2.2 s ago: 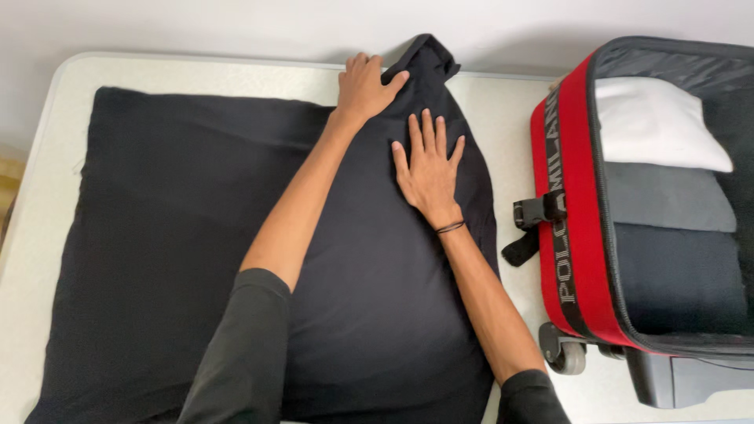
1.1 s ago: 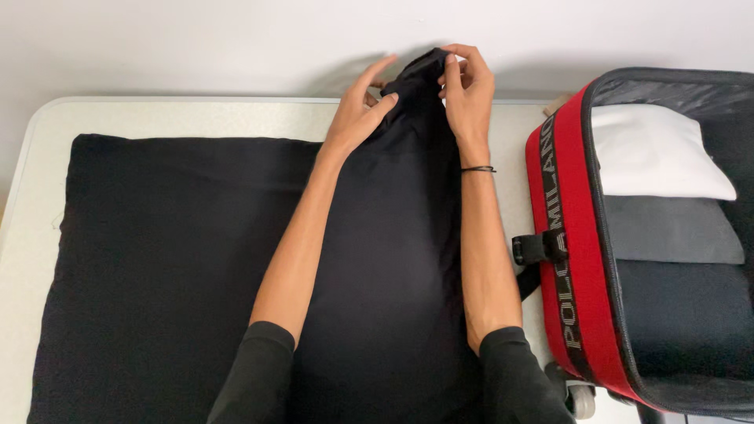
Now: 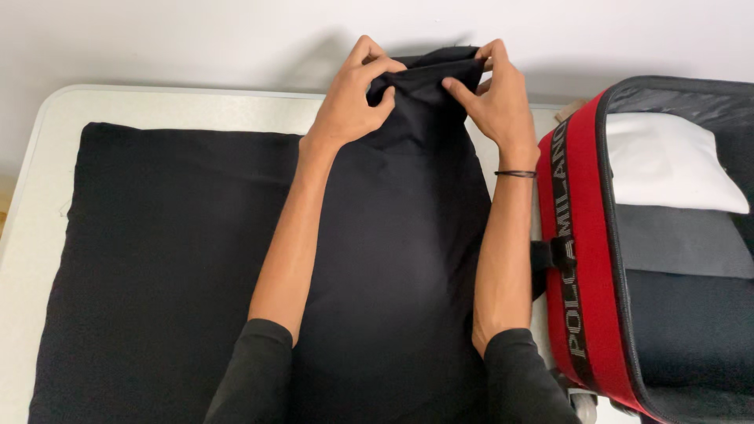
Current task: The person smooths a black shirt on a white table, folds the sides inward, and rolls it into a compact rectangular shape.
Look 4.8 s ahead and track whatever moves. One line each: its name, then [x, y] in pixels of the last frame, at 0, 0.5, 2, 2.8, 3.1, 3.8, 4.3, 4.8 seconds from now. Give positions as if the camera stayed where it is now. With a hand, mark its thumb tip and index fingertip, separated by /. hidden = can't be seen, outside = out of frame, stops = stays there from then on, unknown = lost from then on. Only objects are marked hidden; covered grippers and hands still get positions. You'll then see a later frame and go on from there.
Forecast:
black T-shirt: [269, 286] [269, 288] [266, 290] [278, 330] [285, 317] [280, 306] [271, 255] [268, 257]
left hand: [395, 89]/[402, 74] [386, 103]/[389, 76] [368, 83]/[355, 75] [358, 259]/[364, 238] [371, 225]/[370, 183] [215, 193]/[193, 157] [191, 142]/[165, 108] [228, 186]/[213, 143]
right hand: [448, 81]/[478, 65] [472, 48]/[476, 31] [465, 53]/[474, 33] [453, 268]/[455, 248] [419, 224]/[436, 195] [377, 226]/[408, 186] [360, 170]/[391, 132] [360, 195]/[374, 159]

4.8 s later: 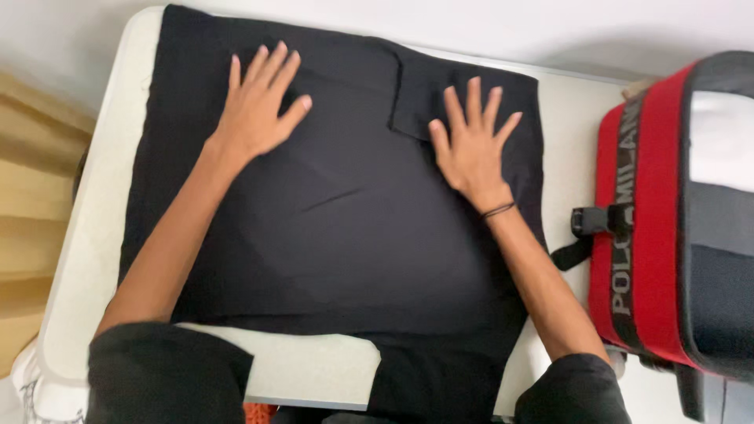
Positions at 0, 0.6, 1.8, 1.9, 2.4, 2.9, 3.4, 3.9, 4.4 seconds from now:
black T-shirt: [336, 183] [341, 224] [331, 312] [326, 310] [339, 324] [327, 329] [333, 339] [332, 341] [332, 310]
left hand: [306, 105]/[294, 60] [277, 273]/[269, 224] [346, 393]/[340, 345] [373, 409]/[372, 357] outside/[357, 397] [289, 420]/[306, 408] [158, 401]/[161, 395] [107, 404]/[103, 410] [91, 391]/[95, 387]
right hand: [434, 126]/[452, 92] [473, 242]/[496, 205] [408, 398]/[425, 348] [410, 398]/[431, 348] [478, 413]/[498, 378] outside outside outside outside

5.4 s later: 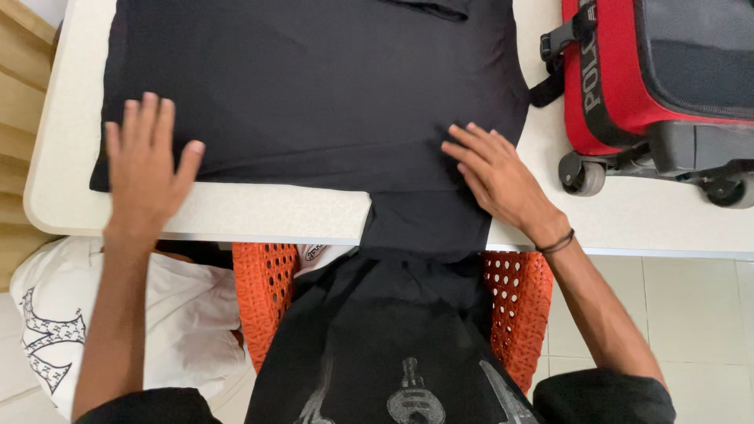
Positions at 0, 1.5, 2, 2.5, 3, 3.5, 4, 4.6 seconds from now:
black T-shirt: [316, 68] [310, 49] [308, 55] [309, 57] [310, 56] [311, 53] [310, 53] [310, 39]
left hand: [202, 148]/[167, 103] [383, 177]/[386, 146] [373, 179]/[381, 163] [373, 171]/[379, 145] [387, 144]/[376, 116] [376, 96]/[371, 89] [391, 108]/[383, 102] [375, 96]/[379, 85]
right hand: [461, 171]/[447, 147] [487, 163]/[502, 120] [491, 167]/[499, 133] [494, 154]/[495, 125] [469, 109]/[479, 80] [479, 61]/[476, 55] [473, 64]/[470, 61] [476, 68]/[476, 66]

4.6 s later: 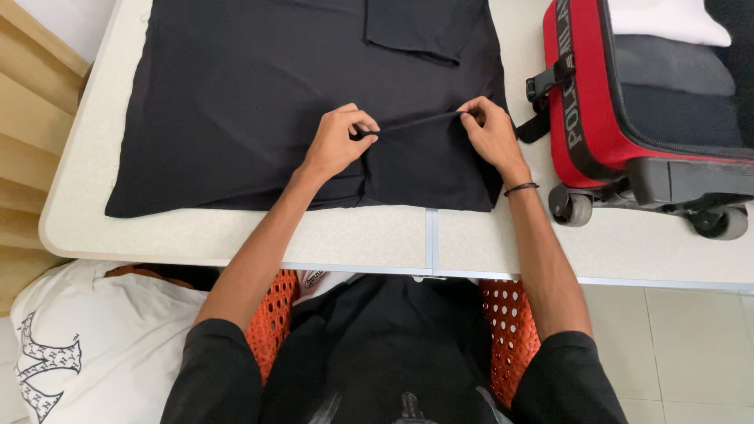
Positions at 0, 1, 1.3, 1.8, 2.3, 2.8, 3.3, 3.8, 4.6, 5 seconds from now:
black T-shirt: [318, 88] [321, 91] [323, 90] [320, 93] [316, 92] [312, 96] [307, 97] [297, 110] [302, 116] [306, 114]
left hand: [375, 137]/[378, 128] [385, 144]/[381, 138] [377, 134]/[374, 132] [396, 169]/[398, 135] [299, 216]/[296, 203] [268, 221]/[273, 208] [186, 221]/[188, 213] [173, 220]/[168, 214] [98, 152]/[91, 154] [107, 169]/[93, 165]
right hand: [465, 115]/[464, 114] [457, 112]/[461, 112] [458, 105]/[463, 104] [431, 139]/[432, 114] [449, 205]/[462, 173] [470, 209]/[468, 196] [467, 219]/[461, 205] [360, 229]/[353, 210] [319, 233]/[317, 224] [320, 233]/[317, 224]

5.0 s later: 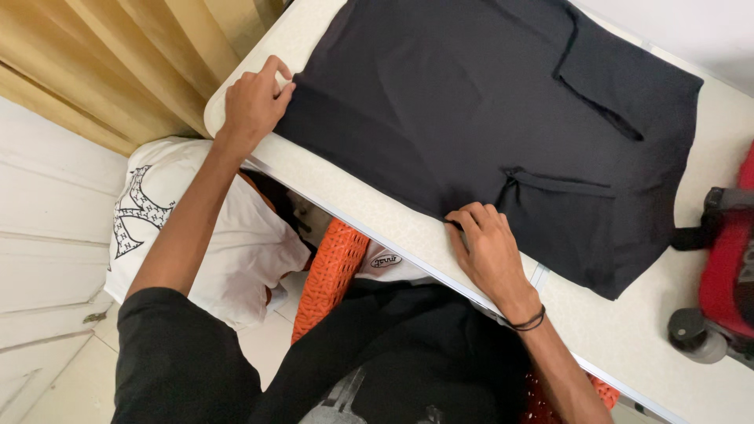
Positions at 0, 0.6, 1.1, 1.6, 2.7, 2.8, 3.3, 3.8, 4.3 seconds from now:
black T-shirt: [492, 114] [491, 117] [490, 113] [499, 115] [509, 118] [509, 116] [515, 115] [508, 96] [522, 100]
left hand: [292, 86]/[284, 77] [312, 70]/[300, 70] [318, 63]/[313, 50] [361, 106]/[354, 63] [303, 159]/[311, 137] [291, 151]/[298, 136] [268, 86]/[267, 79] outside [386, 44]/[386, 33]
right hand: [449, 229]/[449, 219] [449, 233]/[450, 222] [449, 231]/[448, 220] [493, 231]/[504, 209] [580, 304]/[597, 286] [587, 307]/[601, 293] [644, 299]/[649, 288] [663, 191]/[661, 193] [621, 218]/[644, 196]

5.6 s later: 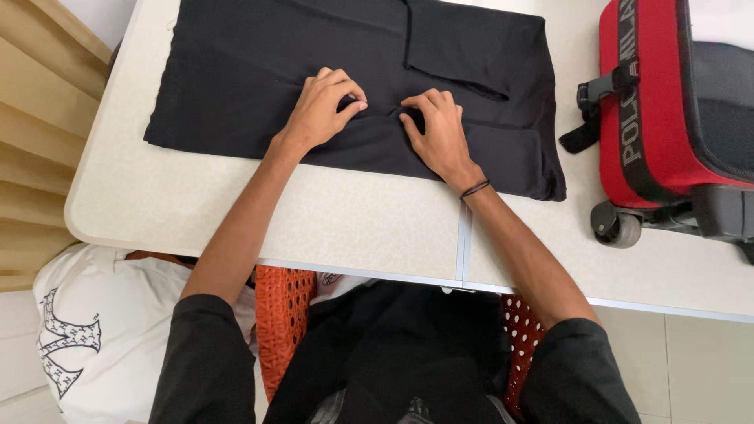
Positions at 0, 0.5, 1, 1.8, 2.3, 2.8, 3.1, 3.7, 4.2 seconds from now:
left hand: [364, 104]/[361, 98] [359, 90]/[354, 93] [296, 94]/[290, 89] [283, 72]/[270, 69] [248, 74]/[232, 71] [216, 59]/[210, 41] [300, 94]/[280, 66] [232, 116]/[201, 83] [153, 132]/[141, 137]
right hand: [403, 118]/[404, 106] [404, 118]/[405, 106] [404, 117]/[405, 105] [405, 117]/[406, 107] [407, 117]/[407, 103] [408, 115]/[410, 102] [408, 119]/[409, 106] [498, 152]/[507, 118] [517, 141]/[520, 126]

